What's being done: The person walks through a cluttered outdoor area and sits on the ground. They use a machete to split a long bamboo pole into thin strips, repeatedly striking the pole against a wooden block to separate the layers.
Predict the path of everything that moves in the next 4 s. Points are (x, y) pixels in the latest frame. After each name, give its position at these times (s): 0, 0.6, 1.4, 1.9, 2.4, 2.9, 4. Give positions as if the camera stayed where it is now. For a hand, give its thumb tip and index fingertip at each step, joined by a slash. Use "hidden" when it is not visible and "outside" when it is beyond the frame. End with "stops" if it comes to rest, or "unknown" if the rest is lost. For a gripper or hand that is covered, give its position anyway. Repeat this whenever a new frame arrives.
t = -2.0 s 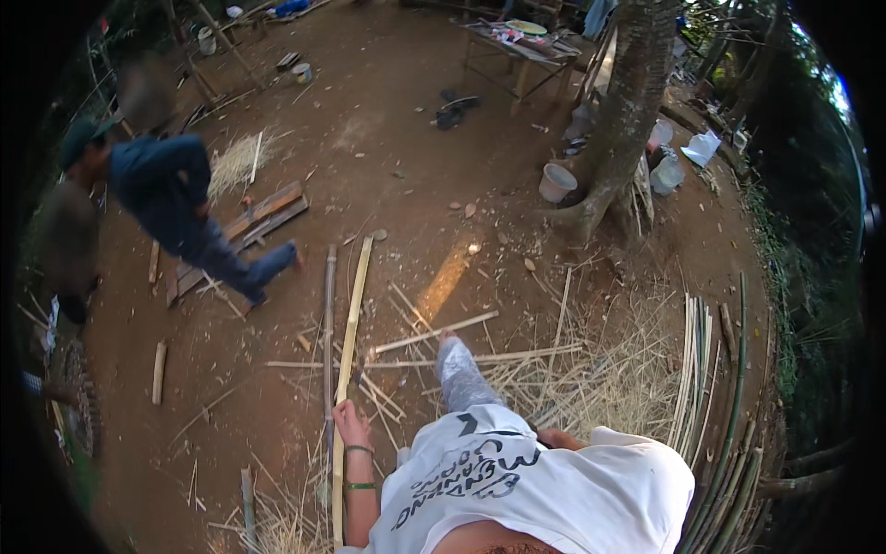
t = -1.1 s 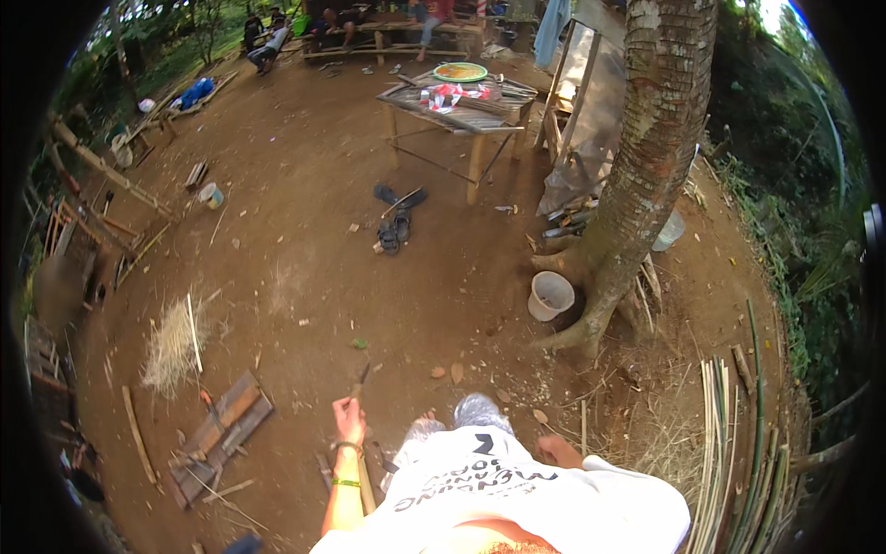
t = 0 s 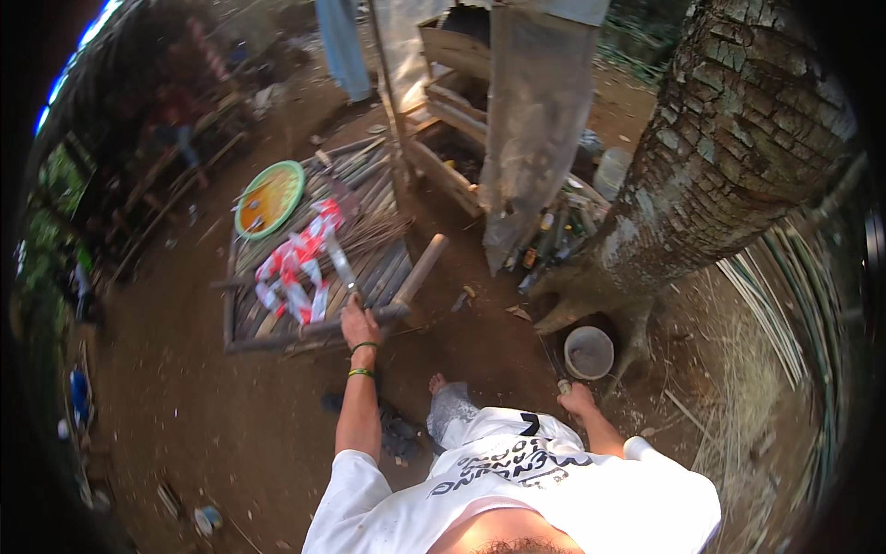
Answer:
machete with wooden handle: (561, 377) (539, 521) outside outside outside outside (741, 545)
left hand: (368, 311)/(354, 294) (400, 280)/(398, 265) (542, 433)/(539, 425) (627, 445)/(626, 440) (701, 478)/(700, 474) (706, 462)/(701, 461) (785, 480)/(783, 476)
right hand: (562, 399)/(571, 392) (516, 526)/(516, 530) (461, 550)/(458, 550) outside outside outside (744, 540)/(739, 543)

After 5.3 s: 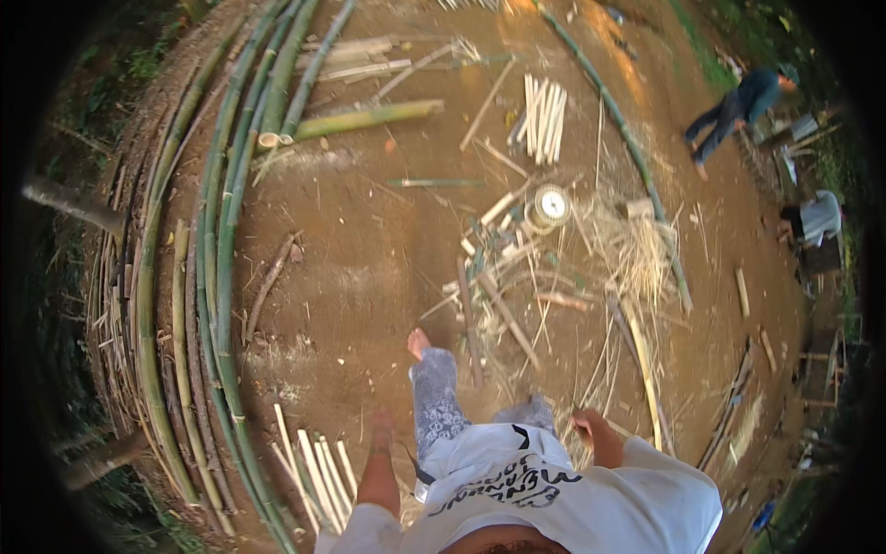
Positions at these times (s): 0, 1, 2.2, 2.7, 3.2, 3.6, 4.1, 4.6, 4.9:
machete with wooden handle: (576, 418) (478, 443) (512, 414) (514, 423) stops
short dark brown bamboo pole: (469, 321) (469, 321) (525, 341) (522, 324) (490, 325) (495, 328) (495, 328) (490, 334) (524, 346)
short pale bamboo pole: (509, 320) (509, 320) (509, 320) (509, 320) (509, 320) (509, 320) (508, 319) (500, 330) (532, 343)
left hand: (386, 406)/(386, 410) (448, 395)/(443, 388) (540, 357)/(544, 347) (533, 272)/(531, 272) (467, 282)/(452, 286) (479, 313)/(497, 294) (481, 314)/(508, 304) (482, 327)/(495, 320) (504, 344)/(516, 329)
right hand: (570, 414)/(570, 419) (467, 446)/(467, 447) (511, 419)/(510, 413) (513, 428)/(513, 421) (504, 434)/(504, 425) stops

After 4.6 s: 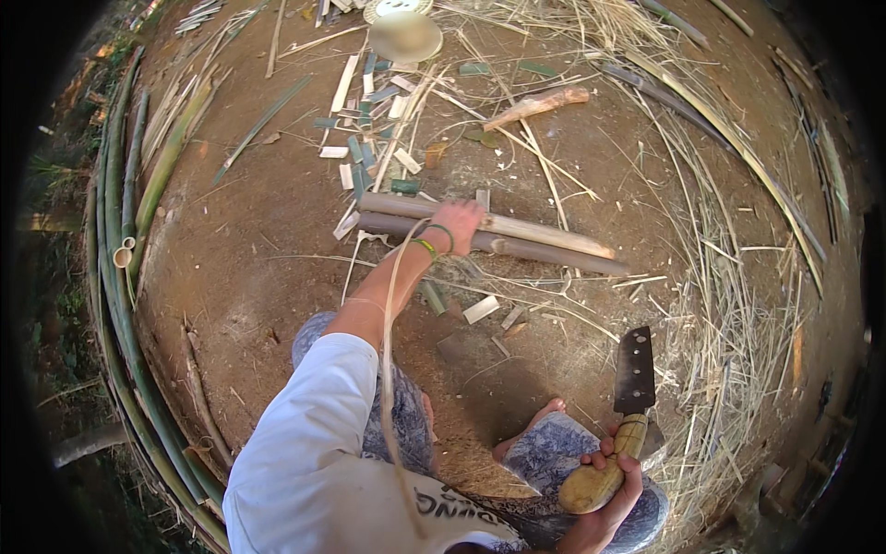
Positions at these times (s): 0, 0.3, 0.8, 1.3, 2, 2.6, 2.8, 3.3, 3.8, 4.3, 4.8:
machete with wooden handle: (630, 415) (631, 416) (634, 415) (595, 424) outside outside outside outside outside outside (145, 478)
short dark brown bamboo pole: (487, 242) (554, 217) (492, 62) outside hidden outside outside (384, 521) outside outside outside
short pale bamboo pole: (487, 222) (561, 195) (568, 48) hidden hidden hidden outside outside outside outside outside
left hand: (462, 242)/(473, 214) (513, 239)/(514, 197) (522, 82)/(539, 61) (571, 142)/(546, 55) unknown
right hand: (627, 456)/(617, 426) (625, 455)/(617, 426) (615, 449)/(612, 422) (596, 413)/(591, 412) outside outside outside outside outside outside/(212, 553) (139, 475)/(138, 467)

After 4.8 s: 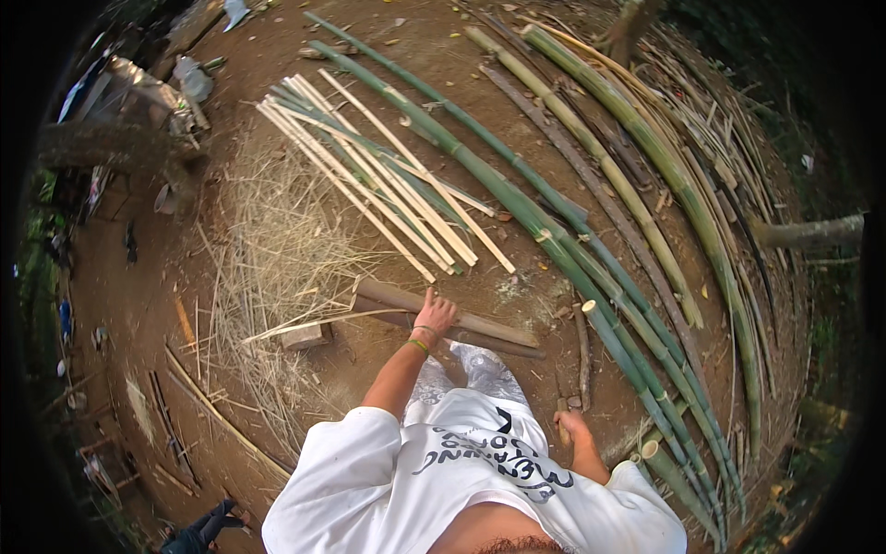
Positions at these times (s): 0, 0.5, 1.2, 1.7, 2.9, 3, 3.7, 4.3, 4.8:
machete with wooden handle: (562, 409) (548, 425) (428, 293) (315, 284) (255, 279) (255, 278) (249, 287) (243, 286) (253, 291)
short dark brown bamboo pole: (450, 332) (533, 305) hidden hidden hidden hidden hidden hidden hidden
short pale bamboo pole: (447, 314) (541, 288) hidden hidden hidden hidden hidden hidden hidden
bunch of dark bamboo strips: (246, 304) (246, 304) (246, 304) (246, 304) (243, 304) (244, 303) (220, 324) (207, 363) (219, 355)
left hand: (447, 318)/(451, 307) (463, 345)/(465, 320) (374, 464)/(380, 467) (356, 452)/(362, 452) (263, 343)/(250, 344) (265, 343)/(252, 344) (236, 365)/(230, 370) (253, 432)/(254, 441) (256, 370)/(268, 376)
right hand: (555, 419)/(555, 421) (544, 429)/(546, 432) (427, 305)/(434, 307) (321, 294)/(326, 296) (263, 295)/(268, 284) (263, 294)/(269, 283) (258, 295)/(258, 291) (251, 295)/(250, 290) (265, 297)/(264, 290)

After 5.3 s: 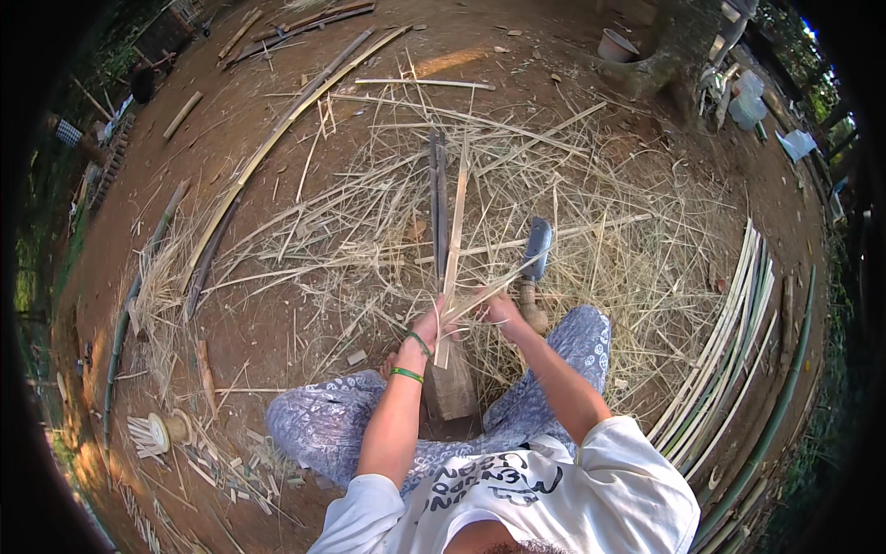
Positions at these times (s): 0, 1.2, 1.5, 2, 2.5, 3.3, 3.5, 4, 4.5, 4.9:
bunch of dark bamboo strips: (440, 242) (302, 137) (321, 165) (429, 246) (454, 245) (447, 246) (438, 254) (454, 248) (444, 246) (433, 255)
thin pale bamboo sliver: (485, 294) (532, 323) (471, 308) (466, 299) (448, 337) (712, 207) hidden hidden hidden hidden
left hand: (441, 293)/(457, 307) (342, 193)/(344, 196) (366, 223)/(367, 228) (427, 291)/(431, 299) (440, 292)/(451, 303) (426, 284)/(433, 293) (417, 288)/(425, 296) (439, 290)/(449, 297) (441, 296)/(448, 298) (439, 307)/(441, 308)
right hand: (478, 289)/(476, 292) (483, 285)/(501, 257) (461, 310)/(474, 292) (465, 296)/(470, 278) (433, 335)/(442, 313) (721, 200)/(713, 194) (713, 250)/(711, 272) (444, 308)/(450, 301) (464, 305)/(461, 310) (462, 308)/(458, 314)

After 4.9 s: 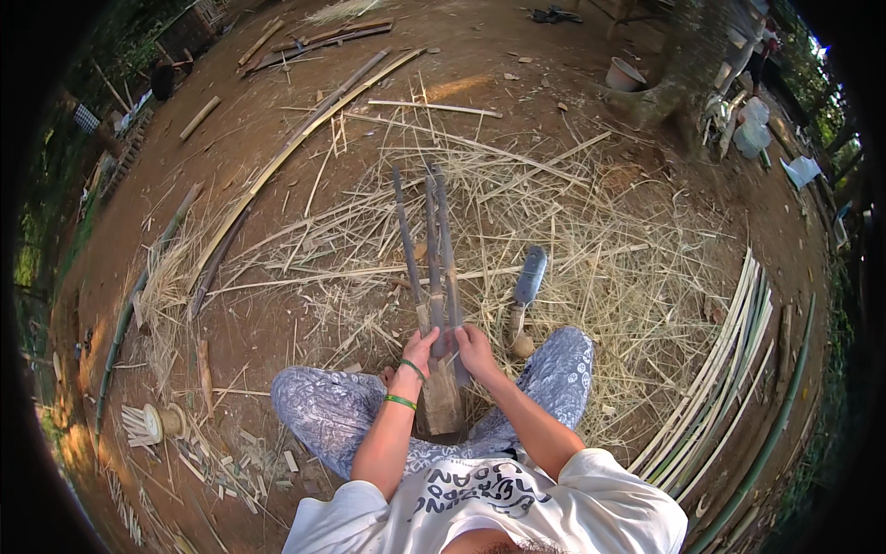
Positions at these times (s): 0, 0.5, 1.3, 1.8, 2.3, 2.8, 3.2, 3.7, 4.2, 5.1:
bunch of dark bamboo strips: (433, 277) (418, 278) (404, 282) (418, 292) (414, 291) (395, 272) (386, 283) (386, 290) stops
left hand: (436, 326)/(439, 327) (425, 342)/(427, 339) (421, 359)/(420, 356) (428, 355)/(428, 353) (428, 354)/(427, 349) (414, 344)/(419, 337) (407, 346)/(416, 342) (412, 350)/(420, 346) (412, 354)/(421, 351) (420, 366)/(428, 362)
right hand: (458, 329)/(453, 334) (447, 334)/(443, 338) (447, 344)/(447, 348) (440, 343)/(444, 341) (433, 347)/(440, 337) (422, 336)/(428, 321) (415, 334)/(423, 320) (417, 338)/(420, 334) (422, 346)/(426, 341) (458, 291)/(460, 272)

